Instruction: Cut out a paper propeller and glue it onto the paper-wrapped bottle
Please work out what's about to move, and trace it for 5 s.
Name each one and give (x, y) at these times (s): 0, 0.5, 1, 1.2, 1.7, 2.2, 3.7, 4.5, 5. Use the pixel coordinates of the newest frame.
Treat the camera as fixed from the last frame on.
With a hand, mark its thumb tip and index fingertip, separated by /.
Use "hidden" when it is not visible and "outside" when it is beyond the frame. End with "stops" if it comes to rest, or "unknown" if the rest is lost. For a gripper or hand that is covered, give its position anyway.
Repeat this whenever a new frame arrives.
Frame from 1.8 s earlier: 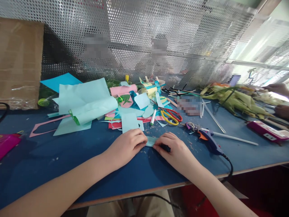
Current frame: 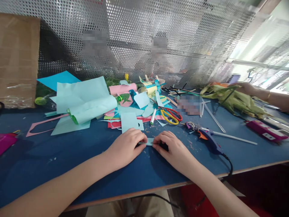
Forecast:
small light blue paper piece: (150, 142) (151, 142) (151, 143) (152, 134) (154, 134) (153, 135) (152, 135) (153, 134) (154, 134)
left hand: (145, 145)/(145, 146) (147, 141)/(148, 144) (147, 142)/(150, 145) (147, 141)/(146, 134) (149, 142)/(149, 142) (149, 143)/(148, 143) (149, 142)/(146, 143) (147, 143)/(149, 138) (149, 144)/(150, 136)
right hand: (155, 144)/(155, 147) (156, 143)/(154, 146) (154, 145)/(152, 145) (160, 141)/(156, 142) (159, 141)/(158, 141) (158, 141)/(156, 142) (158, 142)/(157, 143) (158, 143)/(157, 143) (157, 144)/(155, 144)

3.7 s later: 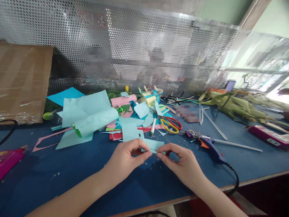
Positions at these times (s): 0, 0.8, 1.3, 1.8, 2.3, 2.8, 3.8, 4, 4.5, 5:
left hand: (151, 154)/(147, 155) (148, 154)/(150, 150) (150, 156)/(151, 147) (148, 153)/(150, 141) (148, 153)/(151, 137) (147, 151)/(149, 137) (152, 156)/(152, 154) (152, 157)/(154, 154) (153, 156)/(157, 152) (151, 158)/(156, 151)

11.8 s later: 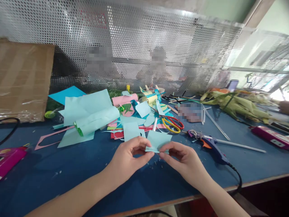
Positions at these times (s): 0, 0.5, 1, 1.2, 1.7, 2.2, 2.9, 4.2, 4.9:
left hand: (152, 154)/(150, 152) (153, 154)/(149, 156) (152, 150)/(148, 150) (151, 148)/(148, 149) (151, 154)/(151, 154) (150, 151)/(150, 151) (151, 153)/(149, 152) (149, 149)/(149, 151) (148, 142)/(144, 140)
right hand: (160, 154)/(160, 155) (160, 153)/(161, 155) (160, 152)/(160, 152) (160, 153)/(160, 152) (160, 153)/(160, 153) (161, 154)/(160, 151) (160, 154)/(161, 155) (160, 154)/(161, 153) (164, 147)/(163, 146)

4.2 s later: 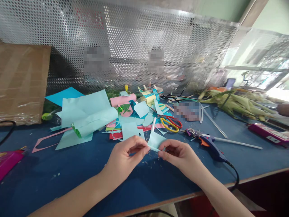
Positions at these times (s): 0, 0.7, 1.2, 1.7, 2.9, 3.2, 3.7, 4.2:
small light blue paper piece: (155, 142) (154, 138) (155, 138) (151, 147) (150, 149) stops
left hand: (147, 149)/(147, 151) (147, 142)/(143, 140) (146, 146)/(150, 144) (144, 155)/(147, 156) (148, 159)/(146, 160) (147, 159)/(147, 160) (147, 158)/(147, 160) (148, 157)/(149, 161)
right hand: (158, 153)/(159, 153) (162, 147)/(161, 145) (163, 147)/(163, 146) (161, 153)/(155, 154) (158, 155)/(156, 157) stops

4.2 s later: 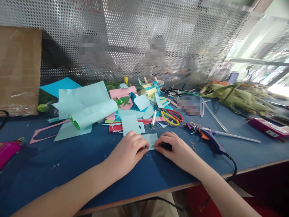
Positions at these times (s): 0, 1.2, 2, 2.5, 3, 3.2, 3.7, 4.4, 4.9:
left hand: (147, 149)/(148, 152) (148, 149)/(147, 152) (148, 147)/(146, 149) (146, 145)/(147, 148) (146, 142)/(147, 145) (146, 142)/(146, 145) (146, 142)/(145, 145) (148, 145)/(148, 149) (147, 145)/(147, 148)
right hand: (158, 147)/(156, 150) (158, 145)/(157, 146) (158, 143)/(157, 146) (159, 143)/(157, 145) (159, 142)/(155, 144) (158, 142)/(156, 144) (158, 141)/(157, 145) (159, 148)/(158, 150) (159, 146)/(158, 148)

